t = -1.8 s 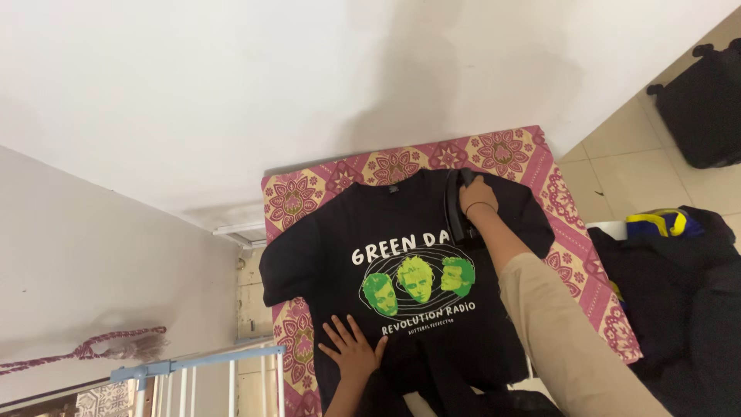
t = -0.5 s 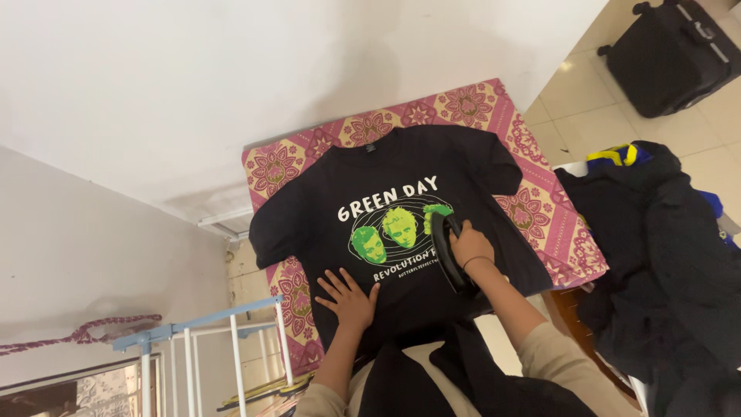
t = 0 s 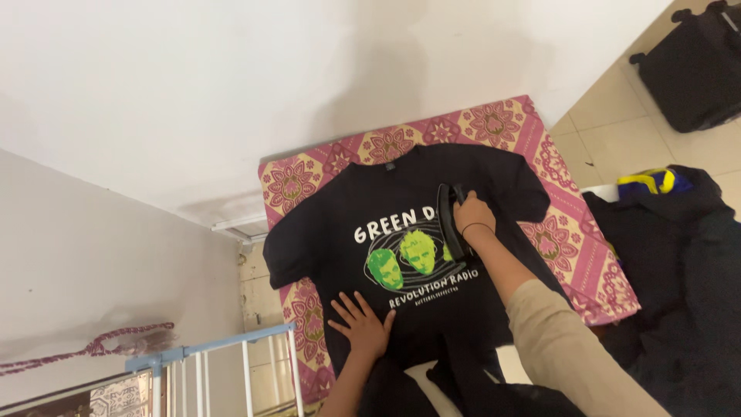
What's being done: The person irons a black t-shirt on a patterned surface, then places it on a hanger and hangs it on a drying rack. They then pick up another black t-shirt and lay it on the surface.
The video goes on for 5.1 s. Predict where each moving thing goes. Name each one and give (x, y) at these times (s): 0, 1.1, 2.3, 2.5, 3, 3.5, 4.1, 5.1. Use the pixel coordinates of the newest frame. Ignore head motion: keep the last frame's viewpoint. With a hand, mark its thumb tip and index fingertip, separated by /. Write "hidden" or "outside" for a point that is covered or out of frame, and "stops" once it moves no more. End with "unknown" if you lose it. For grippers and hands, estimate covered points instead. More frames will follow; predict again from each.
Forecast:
black clothes iron: (452, 222) (440, 234) (437, 248) (432, 229) (427, 183) (425, 197) (424, 286) (405, 212)
right hand: (457, 201)/(470, 200) (443, 215)/(456, 205) (438, 226)/(449, 228) (432, 205)/(444, 207) (426, 163)/(439, 160) (424, 180)/(435, 176) (423, 271)/(435, 261) (404, 196)/(416, 192)

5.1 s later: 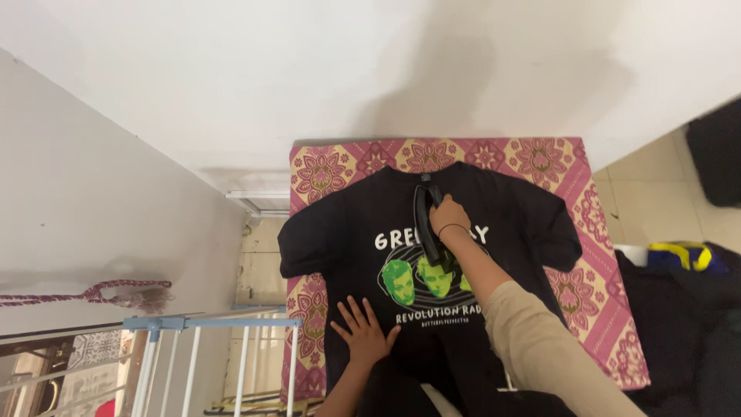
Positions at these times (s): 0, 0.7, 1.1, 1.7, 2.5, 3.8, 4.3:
black clothes iron: (430, 222) (432, 261) (435, 313) (419, 286) (392, 205) (411, 319) (396, 271)
left hand: (399, 324)/(362, 298) (396, 323)/(360, 296) (396, 324)/(360, 296) (400, 325)/(364, 296) (358, 300)/(327, 279) (362, 314)/(332, 280) (361, 314)/(333, 279)
right hand: (433, 206)/(445, 204) (435, 245)/(446, 241) (440, 301)/(450, 298) (422, 272)/(432, 267) (395, 188)/(408, 185) (413, 302)/(425, 294) (394, 251)/(407, 248)

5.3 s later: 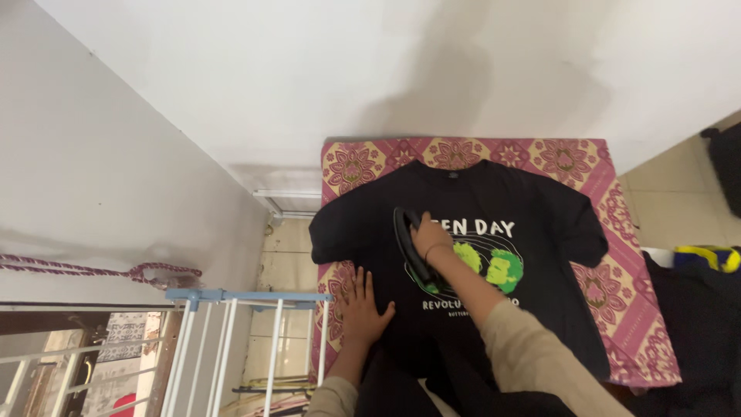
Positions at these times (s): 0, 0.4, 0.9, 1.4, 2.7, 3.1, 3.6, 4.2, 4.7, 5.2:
black clothes iron: (412, 247) (426, 320) (422, 306) (402, 262) (404, 276) (426, 324) (411, 294) (371, 229) (369, 223) (404, 278)
left hand: (392, 304)/(366, 272) (385, 300)/(359, 274) (379, 304)/(357, 282) (379, 305)/(356, 283) (377, 301)/(355, 279) (343, 272)/(317, 264) (326, 269)/(322, 263) (320, 254)/(309, 255) (316, 229)/(315, 222) (353, 257)/(325, 247)
right hand: (412, 226)/(425, 221) (427, 304)/(438, 299) (421, 289)/(431, 285) (401, 240)/(413, 237) (405, 260)/(414, 255) (426, 312)/(437, 304) (412, 281)/(419, 273) (370, 212)/(379, 205) (367, 206)/(377, 200) (407, 265)/(417, 257)

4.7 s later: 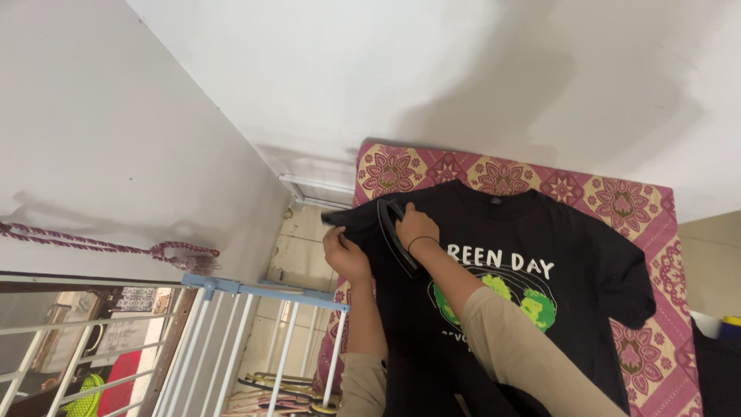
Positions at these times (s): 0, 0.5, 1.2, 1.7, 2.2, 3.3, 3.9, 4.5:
black clothes iron: (397, 236) (426, 300) (501, 391) outside outside outside outside (545, 405)
left hand: (342, 236)/(342, 228) (376, 270)/(348, 255) (389, 292)/(376, 271) (387, 293)/(374, 273) outside/(462, 409) (464, 412)/outside (388, 357)/(372, 349) (378, 356)/(370, 353)
right hand: (398, 218)/(409, 214) (432, 287)/(442, 280) (510, 385)/(522, 383) outside outside outside (600, 416)/outside (539, 382)/(555, 385)

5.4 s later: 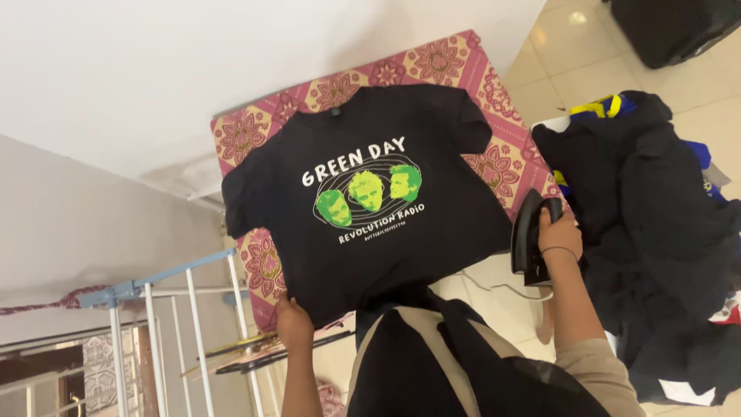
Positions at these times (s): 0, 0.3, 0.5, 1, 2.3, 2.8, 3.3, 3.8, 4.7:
black clothes iron: (534, 237) (505, 241) (475, 235) (453, 194) (405, 119) (433, 208) (438, 230) (415, 182) (398, 109)
left hand: (293, 301)/(282, 293) (304, 286)/(285, 279) (346, 257)/(324, 243) (375, 242)/(359, 217) (377, 243)/(360, 219) (374, 243)/(359, 219) (373, 244)/(358, 220) (376, 243)/(360, 219) (379, 241)/(363, 218)
right hand: (540, 211)/(564, 209) (492, 232)/(529, 223) (474, 218)/(493, 194) (452, 173)/(453, 147) (402, 95)/(408, 78) (432, 195)/(434, 172) (437, 215)/(440, 191) (414, 165)/(415, 143) (396, 84)/(400, 61)

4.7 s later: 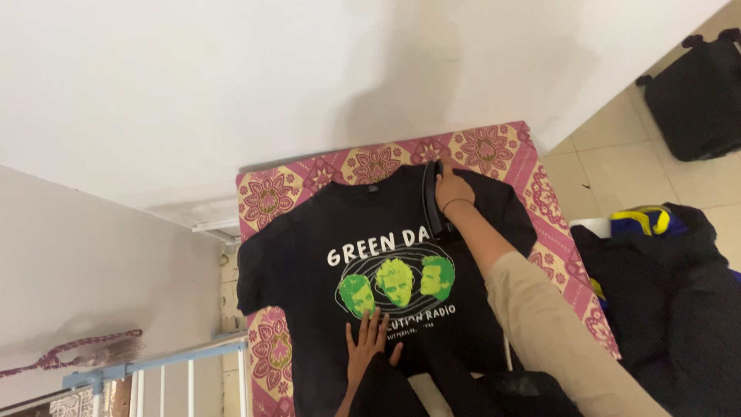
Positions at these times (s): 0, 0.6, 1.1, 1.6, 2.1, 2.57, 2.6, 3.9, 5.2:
black clothes iron: (437, 200) (450, 327) (441, 300) (426, 241) (421, 199) (429, 270) (430, 280) (420, 217) (474, 339)
right hand: (438, 176)/(446, 153) (452, 312)/(455, 286) (445, 283)/(448, 258) (427, 224)/(431, 198) (422, 176)/(429, 151) (429, 253)/(431, 228) (430, 262)/(432, 236) (421, 197)/(427, 173) (473, 323)/(487, 293)

